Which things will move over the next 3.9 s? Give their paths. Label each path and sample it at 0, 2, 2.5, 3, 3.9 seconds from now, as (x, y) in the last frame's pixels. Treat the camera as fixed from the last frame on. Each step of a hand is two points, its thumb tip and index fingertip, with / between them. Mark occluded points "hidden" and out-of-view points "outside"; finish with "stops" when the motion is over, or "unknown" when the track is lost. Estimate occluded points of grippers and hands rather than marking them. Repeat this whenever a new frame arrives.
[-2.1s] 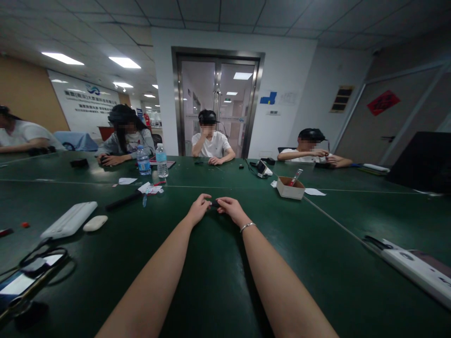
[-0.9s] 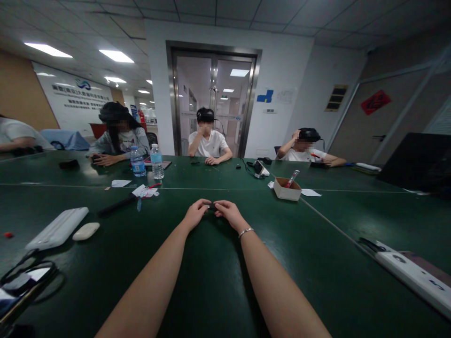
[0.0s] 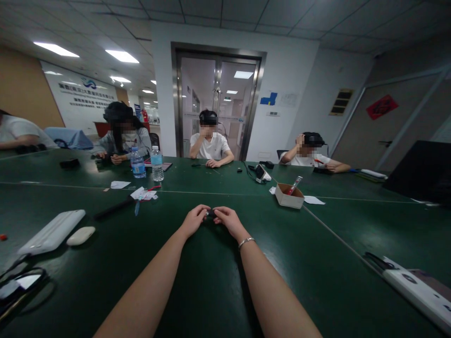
small black gadget with a white tip: (211, 213) (211, 223) stops
cream earbud case: (80, 236) hidden hidden hidden (55, 255)
left hand: (206, 209)/(210, 209) (95, 227)/(98, 229) unknown
right hand: (214, 211)/(213, 209) (206, 230)/(211, 225) (208, 229)/(213, 224) (207, 224)/(210, 220) (209, 227)/(208, 221)

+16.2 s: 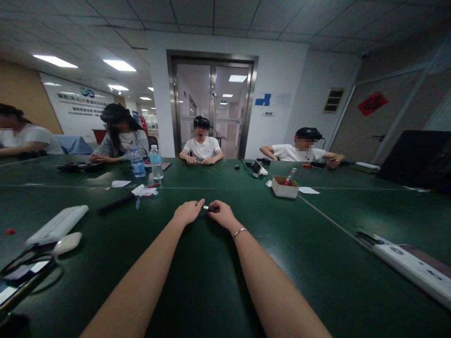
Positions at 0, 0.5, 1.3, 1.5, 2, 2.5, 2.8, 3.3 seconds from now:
left hand: (204, 199)/(199, 211) (205, 209)/(204, 210) (205, 207)/(205, 211) stops
right hand: (210, 215)/(209, 209) (211, 208)/(210, 205) (211, 210)/(211, 204) (210, 207)/(211, 204) (209, 209)/(209, 201) (211, 204)/(209, 204) (209, 209)/(208, 204) (209, 210)/(206, 208)

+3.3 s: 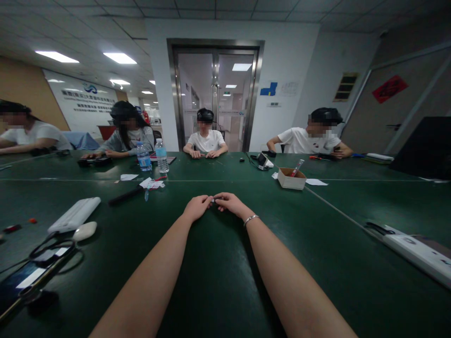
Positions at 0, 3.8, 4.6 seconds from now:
left hand: (212, 196)/(211, 206) (218, 203)/(220, 190) (212, 197)/(212, 205)

